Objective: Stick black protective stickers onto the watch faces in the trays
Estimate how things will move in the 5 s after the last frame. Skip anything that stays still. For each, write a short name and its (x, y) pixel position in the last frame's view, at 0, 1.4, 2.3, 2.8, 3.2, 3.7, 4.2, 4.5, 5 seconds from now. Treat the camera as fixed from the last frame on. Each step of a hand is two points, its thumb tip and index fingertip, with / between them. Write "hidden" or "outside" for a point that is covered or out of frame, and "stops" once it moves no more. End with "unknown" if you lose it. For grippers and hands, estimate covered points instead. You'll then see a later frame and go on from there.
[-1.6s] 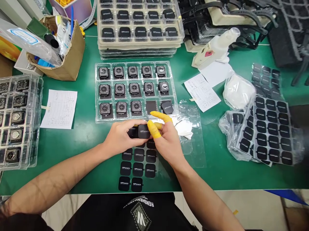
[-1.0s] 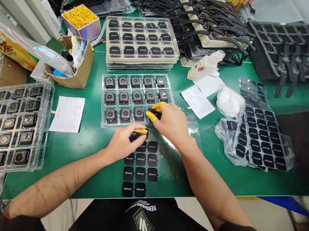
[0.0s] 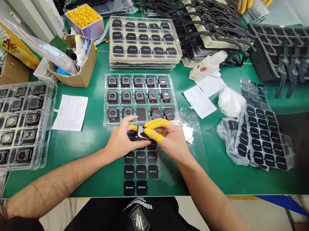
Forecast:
black smartwatch body: (142, 132) (138, 134) (146, 140) (144, 135) (140, 129) (144, 136) (143, 135) (151, 127) (142, 115)
black protective sticker: hidden hidden hidden hidden (155, 149) (144, 135) (143, 135) (151, 127) (142, 115)
white wiping cloth: (188, 133) (143, 132) (170, 128) stops
left hand: (148, 142)/(139, 120) (147, 145)/(143, 131) (150, 149)/(146, 134) (150, 145)/(142, 129) (146, 142)/(139, 126) (148, 145)/(144, 130) (148, 145)/(144, 130) (149, 145)/(145, 123) (142, 139)/(134, 125)
right hand: (145, 131)/(147, 127) (145, 135)/(147, 137) (151, 138)/(150, 133) (154, 134)/(153, 135) (163, 141)/(160, 148) (144, 132)/(149, 131) (143, 132)/(150, 128) (151, 120)/(151, 121) (142, 112)/(145, 115)

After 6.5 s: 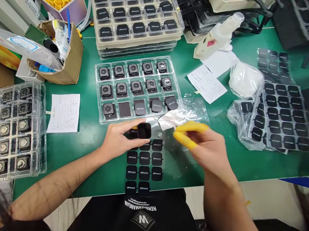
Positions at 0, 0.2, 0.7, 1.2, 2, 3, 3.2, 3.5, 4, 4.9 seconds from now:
black smartwatch body: (144, 130) (142, 129) (142, 129) (142, 130) (141, 136) (141, 136) (145, 146) (144, 140) (147, 146) (144, 133)
black protective sticker: hidden hidden hidden hidden hidden (150, 123) (146, 125) (147, 124) (149, 122) (144, 133)
white wiping cloth: (170, 120) (169, 120) (153, 128) (159, 120) (170, 117) stops
clear sheet of black stickers: (144, 166) (144, 166) (144, 166) (144, 166) (144, 166) (142, 155) (141, 158) (145, 162) (147, 153) (147, 153)
left hand: (147, 141)/(146, 121) (146, 140)/(145, 121) (145, 139)/(144, 122) (147, 138)/(144, 122) (148, 144)/(142, 127) (147, 148)/(143, 126) (149, 158)/(151, 134) (150, 154)/(148, 130) (151, 158)/(152, 137) (148, 144)/(148, 126)
right hand: (175, 132)/(176, 131) (176, 120)/(178, 116) (142, 128)/(144, 128) (158, 120)/(159, 120) (149, 138)/(144, 128) (147, 128)/(147, 128) (147, 128)/(148, 132) (148, 126)/(150, 124) (154, 122)/(151, 125) (144, 132)/(149, 133)

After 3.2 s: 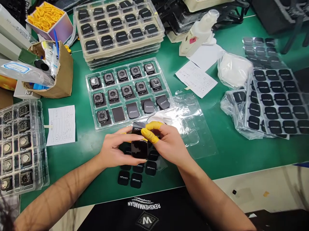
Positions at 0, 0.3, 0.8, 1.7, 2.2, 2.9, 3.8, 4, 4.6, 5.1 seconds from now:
black smartwatch body: (139, 149) (138, 143) (142, 148) (140, 136) (139, 136) hidden (118, 115) stops
black smartwatch body: (103, 117) (103, 117) (103, 117) (103, 117) (103, 117) (101, 118) (136, 134) stops
black protective sticker: (138, 128) (140, 127) (142, 125) (139, 136) (139, 136) hidden (118, 115) stops
white wiping cloth: (158, 117) (158, 117) (158, 117) (158, 117) (158, 117) (158, 117) (158, 117) (158, 117) (150, 130) (166, 118)
clear sheet of black stickers: (139, 160) (143, 164) (146, 156) stops
left hand: (146, 160)/(143, 137) (145, 156)/(141, 133) (147, 160)/(145, 139) (144, 146)/(142, 128) (144, 145)/(143, 130) (133, 142)/(142, 146) (144, 145)/(139, 126) (144, 142)/(139, 126) stops
right hand: (139, 131)/(142, 134) (140, 129)/(143, 127) (146, 124)/(144, 128) (137, 136)/(144, 135) (134, 134)/(140, 123) (105, 122)/(108, 114) (135, 134)/(134, 135) (162, 131)/(162, 132) (151, 131)/(152, 131) (160, 119)/(160, 115)

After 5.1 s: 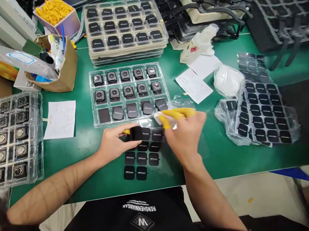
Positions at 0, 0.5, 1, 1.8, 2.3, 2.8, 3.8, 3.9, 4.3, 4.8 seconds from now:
black smartwatch body: (136, 133) (136, 135) (134, 129) (136, 133) (136, 133) (136, 133) (104, 115) stops
black smartwatch body: (100, 96) (100, 96) (100, 96) (100, 96) (100, 96) (100, 96) (100, 96) (100, 97) (104, 101) (133, 132)
black protective sticker: hidden hidden (198, 144) (136, 133) (136, 132) (136, 132) (104, 115) stops
white wiping cloth: (164, 119) (176, 114) stops
left hand: (139, 140)/(138, 125) (140, 140)/(137, 127) (137, 136)/(135, 122) (139, 140)/(139, 125) (139, 140)/(139, 125) (139, 140)/(138, 126) (138, 140)/(135, 133) (138, 139)/(136, 132) (139, 139)/(134, 129) (140, 141)/(139, 125)
right hand: (159, 120)/(159, 116) (159, 129)/(160, 122) (181, 130)/(179, 141) (133, 131)/(139, 126) (134, 129)/(140, 126) (134, 128)/(140, 127) (103, 103)/(105, 101) (101, 99)/(106, 93) (101, 109)/(106, 102) (134, 130)/(134, 130)

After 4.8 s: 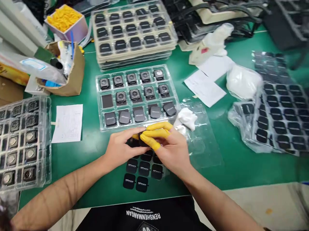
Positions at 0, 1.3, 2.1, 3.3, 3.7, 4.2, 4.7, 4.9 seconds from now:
black smartwatch body: (141, 138) (144, 139) (143, 134) (146, 139) (146, 137) (107, 104) stops
black smartwatch body: (121, 98) (121, 98) (121, 98) (121, 98) (121, 98) (120, 100) (119, 103) (133, 124)
black protective sticker: hidden hidden (216, 167) (146, 138) (146, 137) (107, 104) stops
white wiping cloth: (186, 119) (171, 125) (164, 128) stops
left hand: (148, 147)/(146, 131) (147, 145)/(145, 130) (147, 144)/(145, 127) (147, 146)/(147, 131) (148, 147)/(148, 129) (146, 146)/(142, 125) (146, 144)/(142, 127) (149, 145)/(138, 125)
right hand: (142, 136)/(143, 136) (165, 126)/(167, 121) (189, 152)/(182, 154) (147, 135)/(150, 132) (142, 133)/(146, 127) (115, 98)/(118, 94) (118, 108)/(121, 101) (126, 121)/(136, 112)

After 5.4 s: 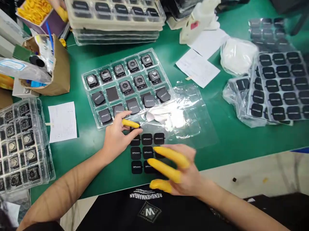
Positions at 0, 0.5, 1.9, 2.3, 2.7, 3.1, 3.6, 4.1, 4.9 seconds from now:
black smartwatch body: (147, 136) (168, 156) (139, 127) (137, 126) (137, 126) (136, 127) (141, 136) (142, 136) (140, 133)
black protective sticker: hidden hidden hidden hidden hidden hidden hidden (138, 124) (148, 110)
white wiping cloth: (158, 116) (158, 116) (158, 116) (158, 116) (154, 117) (140, 125) (171, 105) (171, 105) hidden
left hand: (140, 129)/(131, 112) (139, 129)/(133, 115) (144, 135)/(138, 121) (141, 133)/(139, 119) (140, 135)/(138, 120) (140, 135)/(137, 120) (145, 142)/(141, 130) (142, 140)/(148, 135) (143, 141)/(141, 126)
right hand: (148, 166)/(144, 157) (164, 154)/(161, 151) (138, 124)/(139, 124) (170, 119)/(167, 122) (159, 114)/(156, 113) (135, 124)/(135, 125) (151, 126)/(142, 119) (146, 123)/(145, 122) (155, 107)/(154, 109)

